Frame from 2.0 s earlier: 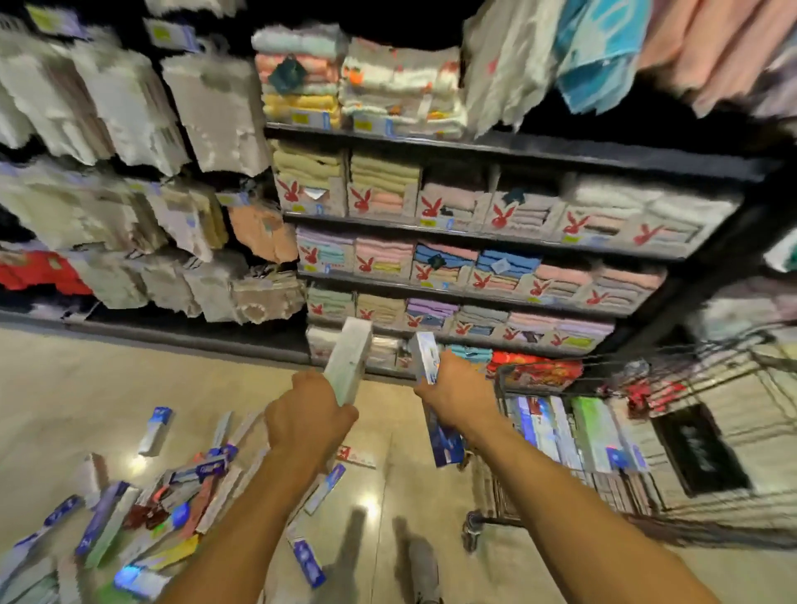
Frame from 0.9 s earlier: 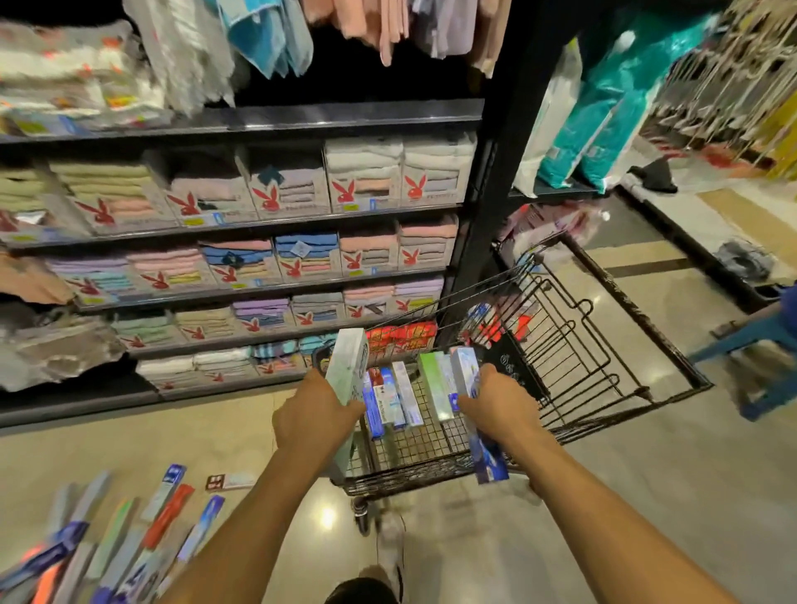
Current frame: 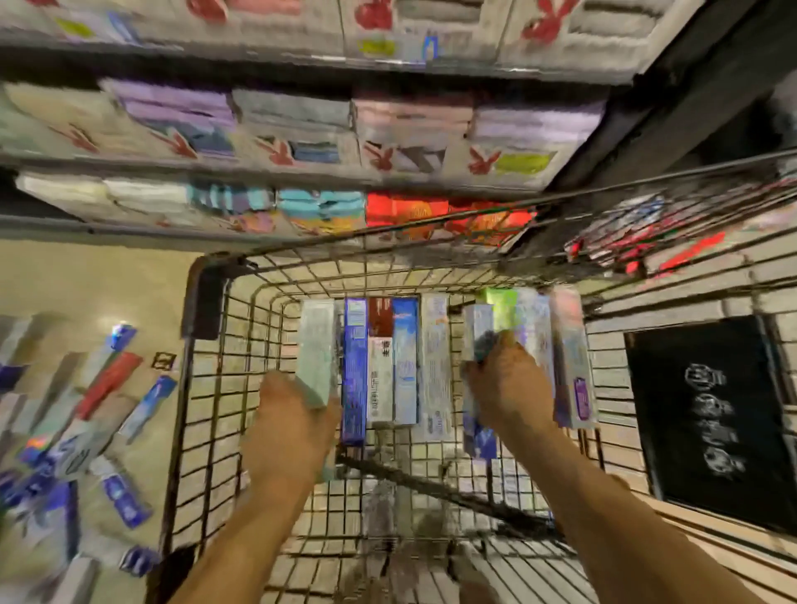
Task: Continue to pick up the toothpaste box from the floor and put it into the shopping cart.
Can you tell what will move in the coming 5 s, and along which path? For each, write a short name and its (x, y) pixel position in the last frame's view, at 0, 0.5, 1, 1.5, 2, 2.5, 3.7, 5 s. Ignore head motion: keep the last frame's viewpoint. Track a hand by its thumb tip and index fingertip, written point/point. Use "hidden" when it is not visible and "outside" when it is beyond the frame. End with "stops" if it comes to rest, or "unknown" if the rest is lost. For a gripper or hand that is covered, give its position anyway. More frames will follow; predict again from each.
pale green toothpaste box: (316, 367) (329, 365) (323, 395) stops
blue and silver toothpaste box: (478, 380) (466, 352) stops
left hand: (335, 393)/(291, 390) (346, 383)/(312, 379) (257, 316)/(192, 274) unknown
right hand: (471, 364)/(491, 354) (469, 328)/(495, 325) (496, 280)/(521, 233) unknown

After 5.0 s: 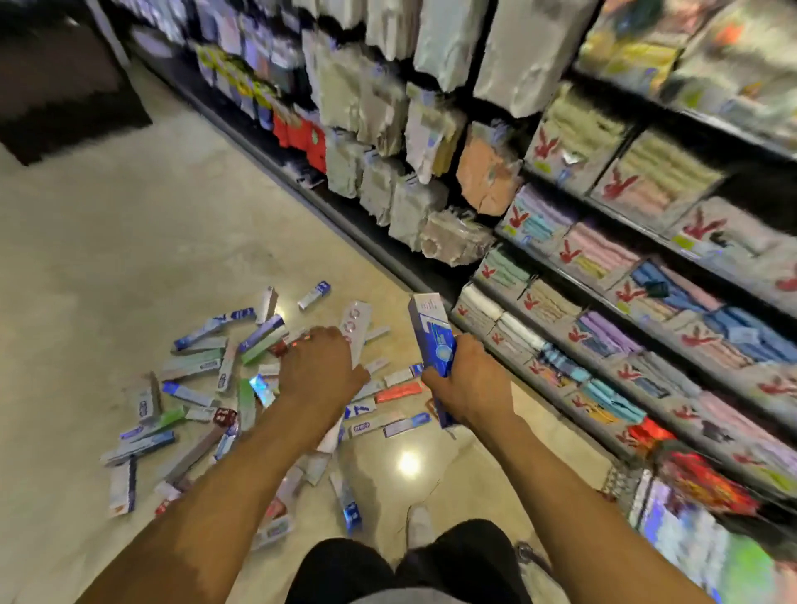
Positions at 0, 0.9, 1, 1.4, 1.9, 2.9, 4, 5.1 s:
white and pink toothpaste box: (345, 367) outside outside (776, 587) (677, 500) (640, 478) (624, 503) (624, 503)
royal blue and white toothpaste box: (437, 355) outside outside outside (785, 601) (689, 554) stops
left hand: (365, 368)/(333, 349) outside outside outside (720, 530)/(705, 503) (670, 507)/(667, 490) (689, 564)/(640, 519) (401, 400)/(400, 384)
right hand: (424, 370)/(455, 354) outside outside outside (789, 595)/outside (727, 559)/(744, 559) outside (466, 397)/(473, 387)

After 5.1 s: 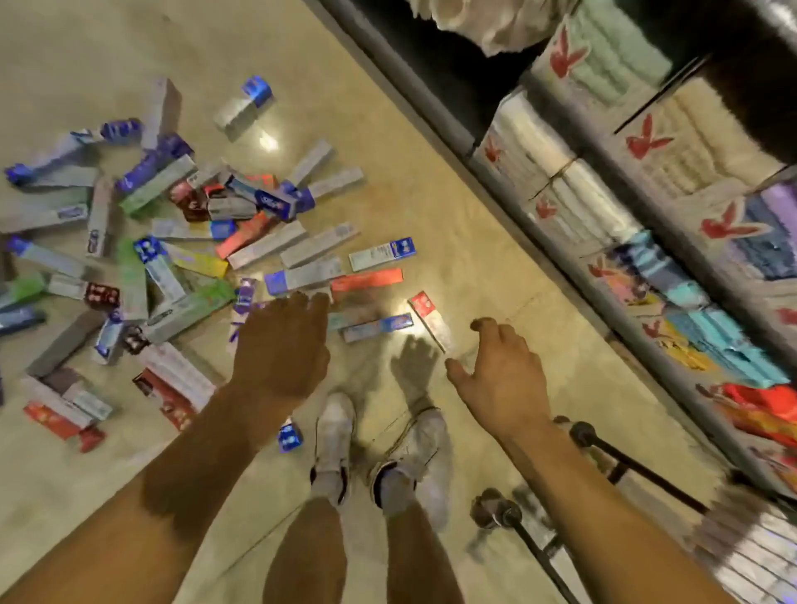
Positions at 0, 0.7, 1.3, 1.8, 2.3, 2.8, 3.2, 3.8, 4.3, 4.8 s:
pastel pink toothpaste box with purple logo: (334, 321) (334, 322) (354, 298) (527, 155) hidden hidden hidden outside outside outside
red and white SP-4 toothpaste box: (432, 321) (428, 316) (437, 307) outside hidden hidden hidden hidden outside outside
left hand: (306, 357)/(310, 319) (335, 336)/(341, 312) (344, 317)/(343, 298) (592, 253)/(483, 119) unknown
right hand: (453, 358)/(474, 333) (425, 334)/(444, 318) (432, 329)/(451, 320) (774, 325)/outside unknown

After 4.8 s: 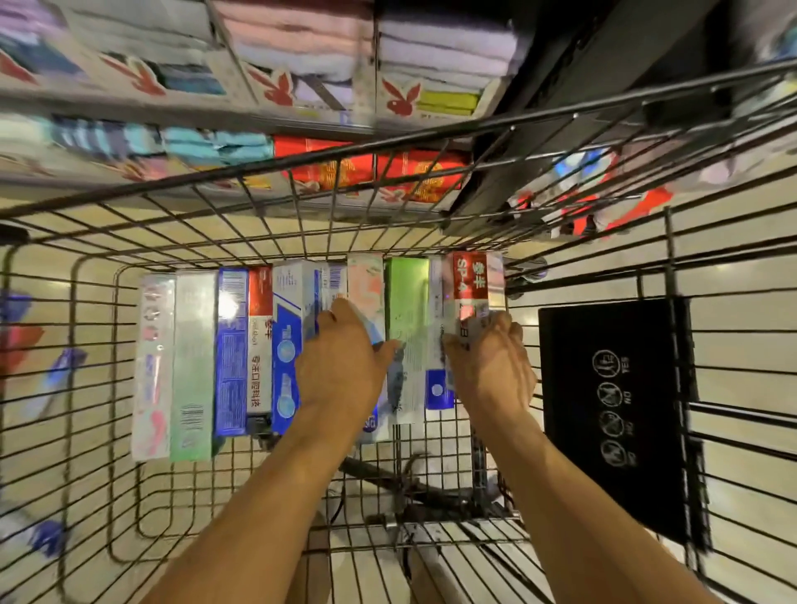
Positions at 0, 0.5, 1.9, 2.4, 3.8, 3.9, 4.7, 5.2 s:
light blue Crest toothpaste box: (52, 384) (52, 384) (52, 384) (52, 384) (54, 384) (45, 393) outside hidden
left hand: (396, 337)/(344, 310) (362, 379)/(304, 299) unknown
right hand: (450, 332)/(489, 316) (552, 378)/(585, 319) unknown

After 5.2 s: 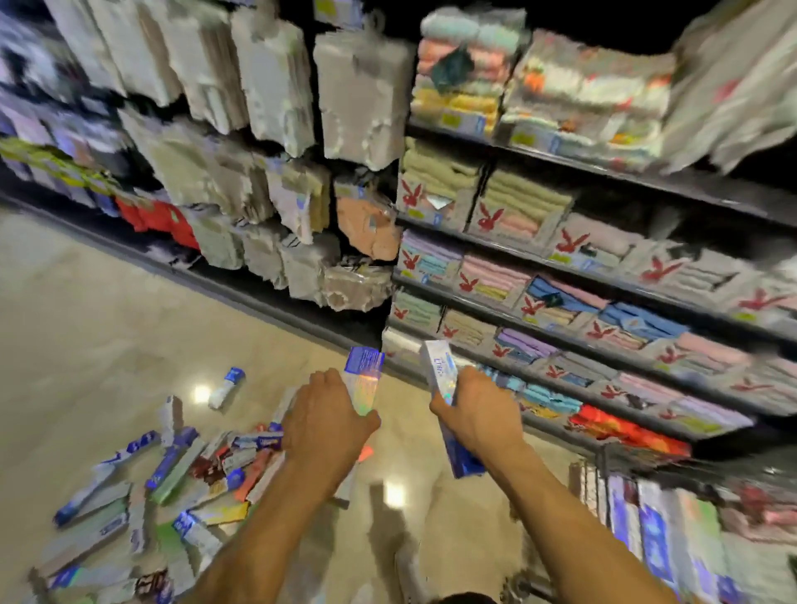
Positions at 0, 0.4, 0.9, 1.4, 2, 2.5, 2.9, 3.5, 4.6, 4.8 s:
silver toothpaste box with blue end: (355, 411) (565, 497) outside outside (706, 549) (684, 537) (704, 541) outside hidden hidden
light blue Crest toothpaste box: (450, 406) (671, 557) outside outside (769, 600) (720, 561) (719, 561) (719, 561) hidden hidden
left hand: (376, 414)/(341, 391) (593, 520)/(560, 467) outside outside (734, 549)/(691, 526) (708, 543)/(670, 514) (719, 544)/(684, 519) outside outside outside
right hand: (437, 394)/(458, 386) (663, 546)/(694, 551) outside outside (792, 585)/(787, 591) (730, 551)/(743, 553) (764, 563)/(773, 560) outside outside outside

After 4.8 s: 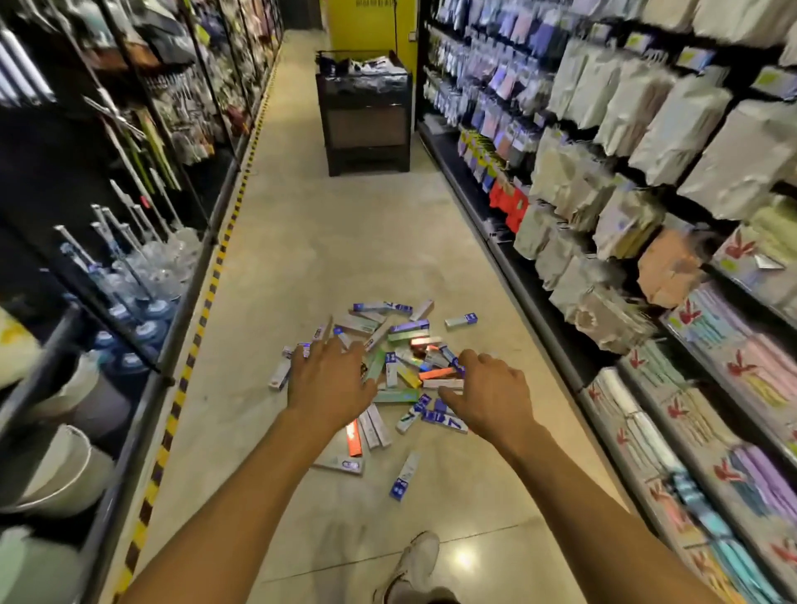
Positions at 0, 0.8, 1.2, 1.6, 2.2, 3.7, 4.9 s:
holographic white toothpaste box with purple logo: (339, 463) (339, 463) (339, 463) (336, 464) (379, 417) (635, 516) outside
blue and white SP-4 toothpaste box: (403, 475) (403, 475) (403, 475) (406, 471) (410, 434) outside outside
left hand: (376, 374)/(359, 344) (350, 434)/(351, 415) (343, 458)/(350, 449) (335, 469)/(337, 458) (377, 428)/(369, 415) (693, 571)/(673, 500) outside
right hand: (439, 386)/(460, 362) (389, 424)/(404, 417) (389, 466)/(405, 462) (397, 473)/(412, 474) (400, 435)/(417, 433) outside outside

